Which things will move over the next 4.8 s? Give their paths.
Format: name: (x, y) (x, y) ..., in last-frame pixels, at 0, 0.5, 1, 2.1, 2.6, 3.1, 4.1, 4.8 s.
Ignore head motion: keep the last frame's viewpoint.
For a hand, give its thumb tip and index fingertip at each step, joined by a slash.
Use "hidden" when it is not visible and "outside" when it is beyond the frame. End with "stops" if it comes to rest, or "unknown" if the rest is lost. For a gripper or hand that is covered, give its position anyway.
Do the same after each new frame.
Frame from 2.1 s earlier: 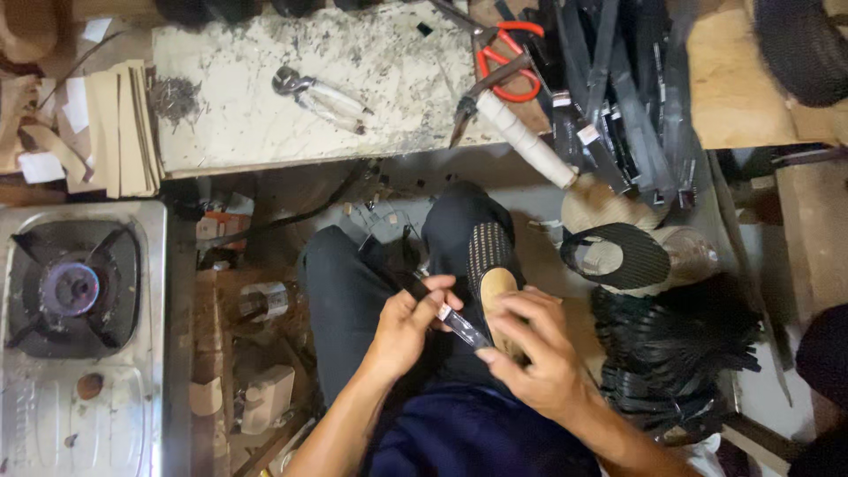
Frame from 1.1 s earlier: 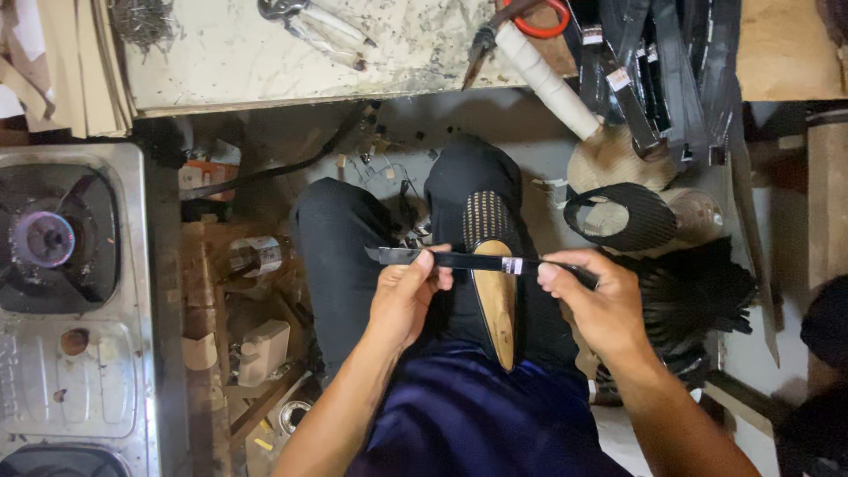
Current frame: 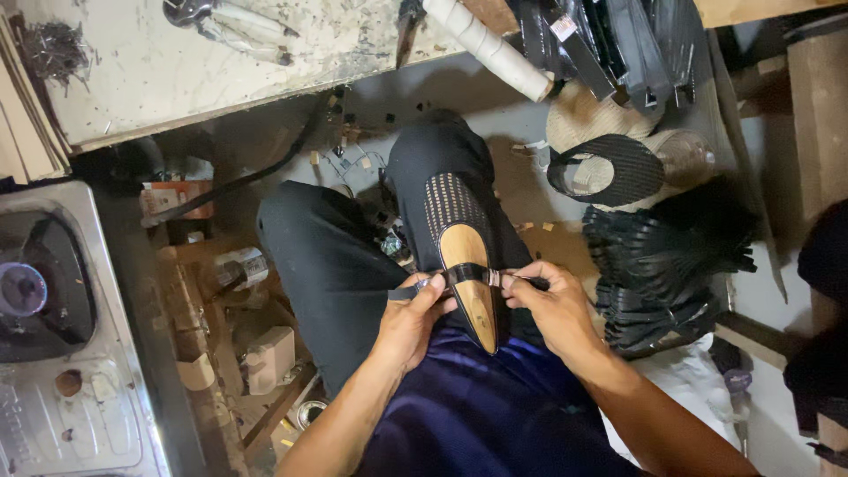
black woven shoe on wooden last: (462, 260) (463, 265) (437, 274) (464, 225) (480, 221) (481, 217) (389, 203) (382, 226)
black strap with silver buckle: (470, 273) (464, 280) (441, 301) (474, 258) (482, 277) (486, 285) (411, 251) (404, 247)
left hand: (437, 279)/(441, 284) (433, 283)/(440, 287) (406, 295)/(413, 293) (445, 274)/(446, 269) (444, 288)/(436, 290) (447, 287)/(439, 295) (440, 278)/(373, 209) (401, 283)/(382, 229)
right hand: (510, 280)/(511, 280) (501, 283)/(505, 281) (485, 293)/(490, 290) (512, 248)/(494, 232) (532, 254)/(510, 218) (539, 259)/(519, 220) (449, 264)/(444, 230) (461, 255)/(455, 260)

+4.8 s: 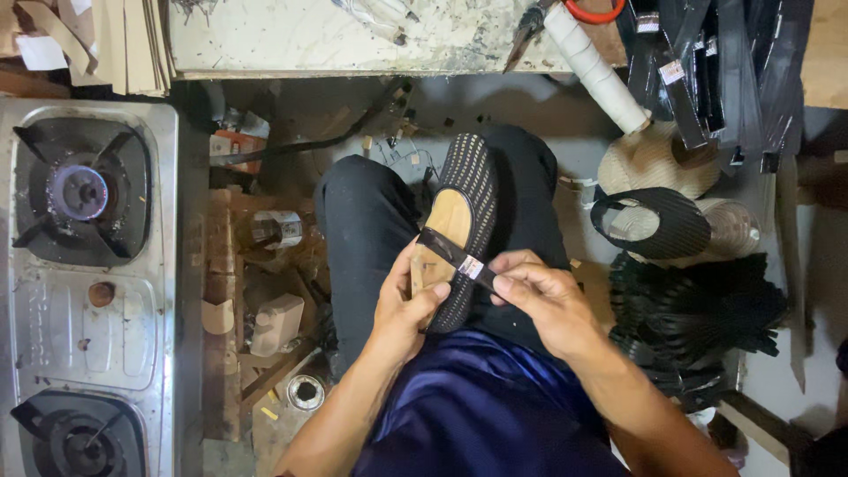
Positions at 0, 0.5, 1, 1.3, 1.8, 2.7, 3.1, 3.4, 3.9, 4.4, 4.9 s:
black woven shoe on wooden last: (457, 232) (460, 240) (454, 252) (454, 249) (460, 257) (463, 243) (435, 237) (365, 221) (302, 255) (317, 245) (311, 249)
black strap with silver buckle: (454, 256) (446, 261) (440, 271) (435, 270) (443, 275) (442, 275) (431, 273) (377, 264) (310, 290) (328, 283) (321, 289)
hammer with white wrapped handle: (587, 60) (587, 60) (587, 60) (587, 60) (587, 60) (587, 60) (587, 60) (587, 60) (587, 60) (542, 22) (506, 24)
red-handled scissors: (592, 8) (592, 8) (592, 8) (592, 8) (592, 8) (592, 8) (592, 8) (592, 8) (592, 8) (592, 8) outside
left hand: (445, 290)/(435, 234) (431, 269)/(430, 239) (430, 270)/(436, 240) (426, 266)/(438, 241) (435, 275)/(444, 243) (446, 277)/(441, 235) (415, 262)/(429, 228) (351, 261)/(368, 219) (288, 288)/(317, 255) (303, 280)/(327, 239) (296, 287)/(321, 244)
right hand: (509, 277)/(501, 281) (485, 291)/(488, 292) (477, 293)/(468, 291) (470, 300)/(466, 303) (478, 299)/(472, 303) (463, 282)/(473, 281) (467, 219)/(470, 216) (431, 54)/(441, 34) outside (548, 42)/(543, 1) outside

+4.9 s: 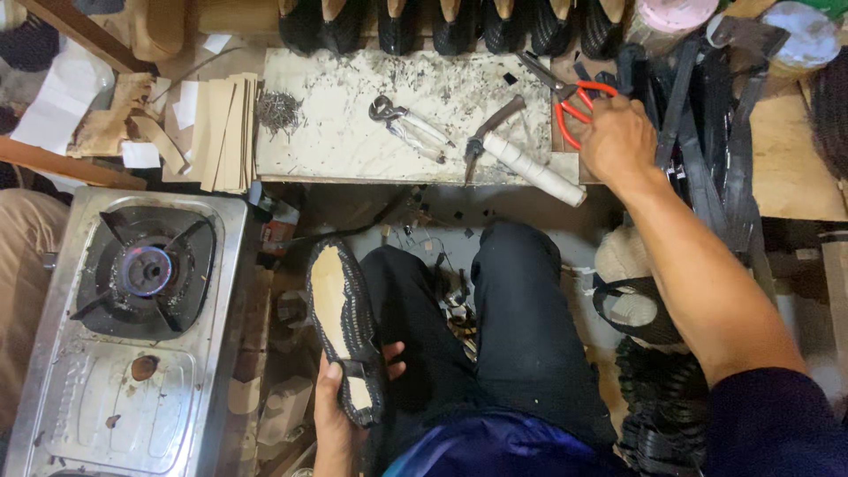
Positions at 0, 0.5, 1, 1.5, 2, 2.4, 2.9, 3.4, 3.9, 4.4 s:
black woven shoe on wooden last: (346, 330) (357, 310) (344, 252) (376, 262) (428, 270) (464, 295) (454, 274) stops
black strap with silver buckle: (352, 368) (369, 345) (383, 293) (407, 306) (399, 310) (436, 295) (419, 283) (423, 291) (419, 283) (419, 285)
hammer with white wrapped handle: (519, 162) (519, 162) (519, 162) (519, 162) (519, 162) (519, 162) (515, 163) (540, 354) (477, 319) (475, 319)
red-handled scissors: (570, 95) (565, 100) (456, 355) (456, 354) (563, 208) (581, 123) (571, 127) stops
left hand: (333, 365)/(352, 325) (349, 342)/(363, 305) (360, 298)/(335, 263) (389, 308)/(363, 269) (415, 330)/(397, 269) (432, 335)/(431, 294) (412, 279)/(413, 265) (414, 290)/(418, 272) (421, 304)/(398, 271) (428, 314)/(404, 269)
right hand: (571, 118)/(582, 103) (578, 119)/(572, 110) (471, 378)/(461, 358) (459, 374)/(457, 366) (549, 229)/(561, 230) (569, 133)/(601, 125) (515, 210)/(529, 173) (501, 348)/(498, 332) (483, 341)/(482, 316) (487, 349)/(489, 333)

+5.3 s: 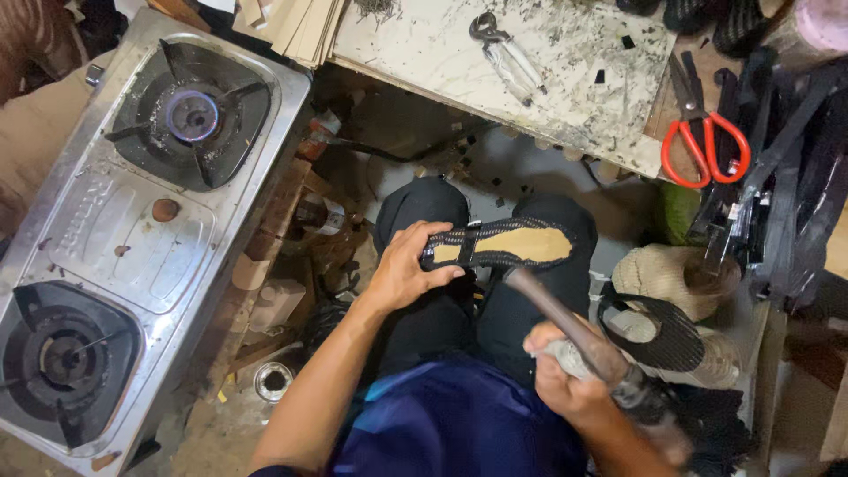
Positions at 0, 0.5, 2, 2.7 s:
black woven shoe on wooden last: (498, 246) (500, 245) (493, 274) (503, 250)
black strap with silver buckle: (468, 248) (469, 241) (468, 270) (463, 252)
hammer with white wrapped handle: (570, 351) (490, 287) (549, 317) (515, 316)
left hand: (459, 275)/(448, 226) (456, 277)/(441, 224) (439, 311)/(459, 261) (442, 252)/(452, 231)
right hand: (542, 344)/(533, 316) (490, 315)/(501, 285) (528, 343)/(536, 339) (511, 343)/(523, 321)

